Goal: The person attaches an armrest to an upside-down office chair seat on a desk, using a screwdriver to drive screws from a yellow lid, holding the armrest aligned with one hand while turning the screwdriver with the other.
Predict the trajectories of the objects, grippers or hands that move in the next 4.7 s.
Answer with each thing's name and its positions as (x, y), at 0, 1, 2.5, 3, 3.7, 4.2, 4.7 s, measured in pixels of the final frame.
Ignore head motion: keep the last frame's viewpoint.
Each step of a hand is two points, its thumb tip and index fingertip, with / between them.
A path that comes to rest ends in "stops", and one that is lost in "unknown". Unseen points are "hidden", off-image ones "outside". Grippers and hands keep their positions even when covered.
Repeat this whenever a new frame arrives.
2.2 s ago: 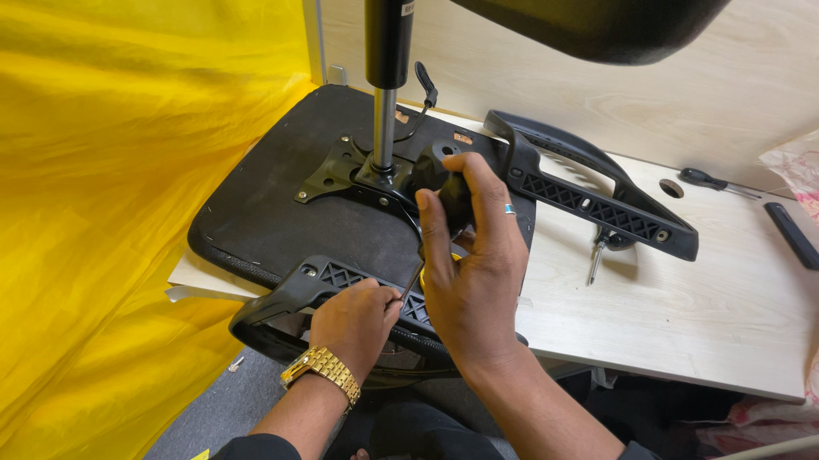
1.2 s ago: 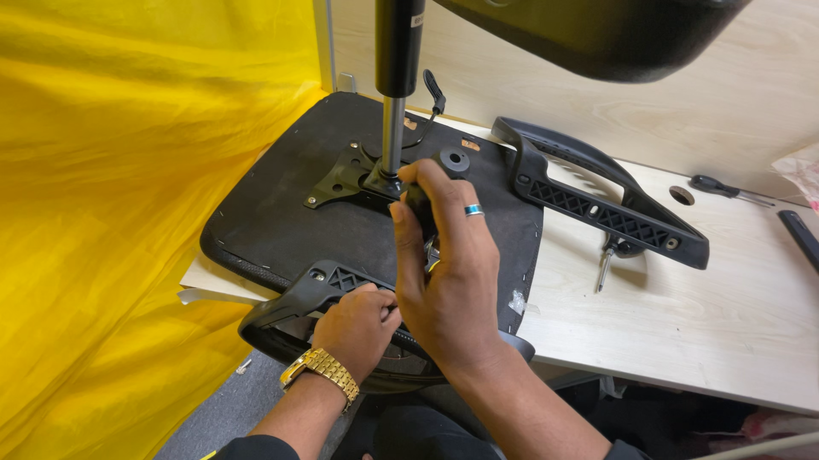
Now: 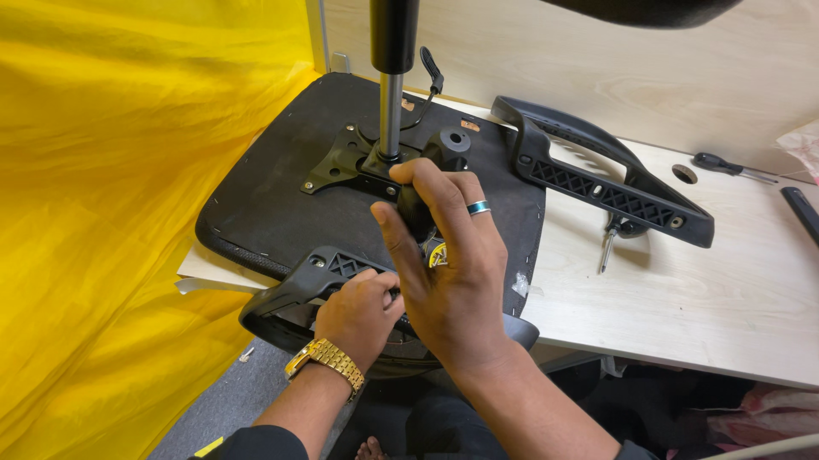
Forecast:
black-handled screwdriver: (417, 224) (435, 226) (449, 218) (446, 216) (431, 227) (431, 230) (428, 234)
left hand: (406, 298)/(399, 293) (404, 294)/(400, 290) (401, 295)/(399, 294) (395, 293)/(398, 276) (395, 291)/(401, 274) (401, 302)/(403, 291) (399, 298)/(403, 285)
right hand: (380, 211)/(403, 169) (411, 208)/(433, 166) (449, 184)/(449, 141) (444, 176)/(440, 143) (418, 204)/(413, 159) (418, 205)/(415, 165) (421, 204)/(420, 164)

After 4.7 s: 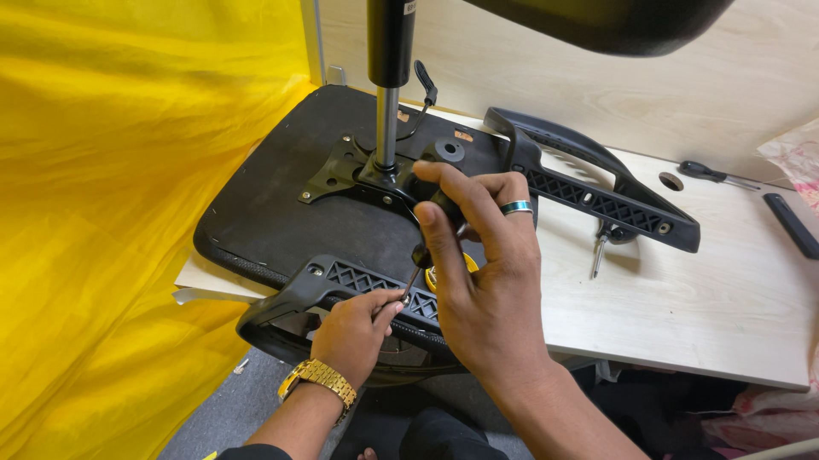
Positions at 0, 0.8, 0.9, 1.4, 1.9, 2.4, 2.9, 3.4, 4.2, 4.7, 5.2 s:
black-handled screwdriver: (429, 239) (426, 236) (425, 237) (430, 238) (438, 239) (443, 237) (460, 238) (461, 231) (449, 232) (430, 235) (426, 232)
left hand: (401, 304)/(405, 291) (391, 322)/(405, 294) (390, 313)/(402, 295) (406, 316)/(410, 292) (397, 306)/(407, 294) (396, 306)/(406, 294) (395, 308)/(405, 288) (396, 309)/(404, 293) (390, 316)/(401, 292) (403, 307)/(402, 298) (404, 301)/(400, 296)
right hand: (422, 211)/(420, 173) (423, 202)/(409, 178) (411, 206)/(409, 179) (431, 205)/(419, 180) (421, 210)/(421, 196) (422, 212)/(429, 185) (442, 213)/(458, 194) (482, 210)/(481, 160) (457, 203)/(446, 180) (428, 208)/(417, 174) (429, 211)/(409, 175)

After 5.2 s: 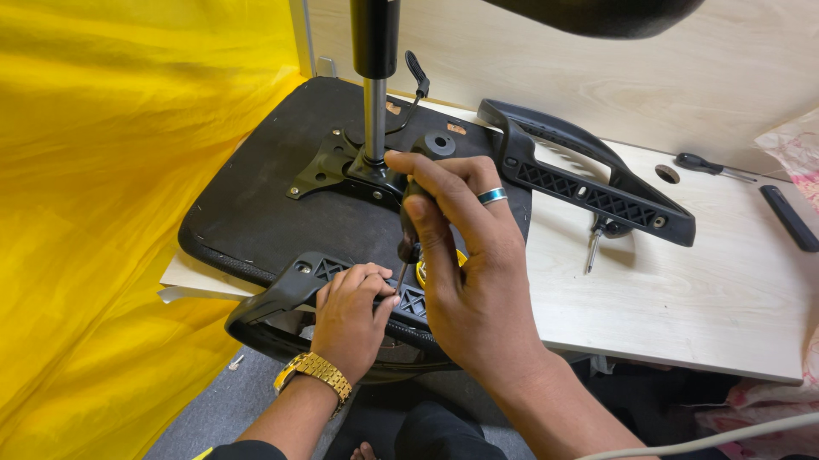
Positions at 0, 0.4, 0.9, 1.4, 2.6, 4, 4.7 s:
black-handled screwdriver: (411, 233) (417, 232) (421, 232) (432, 227) (409, 240) stops
right hand: (414, 210)/(393, 173) (409, 206)/(401, 179) (404, 207)/(402, 168) (447, 192)/(432, 160) (397, 216)/(397, 184) (395, 193)/(384, 176) (397, 202)/(396, 177)

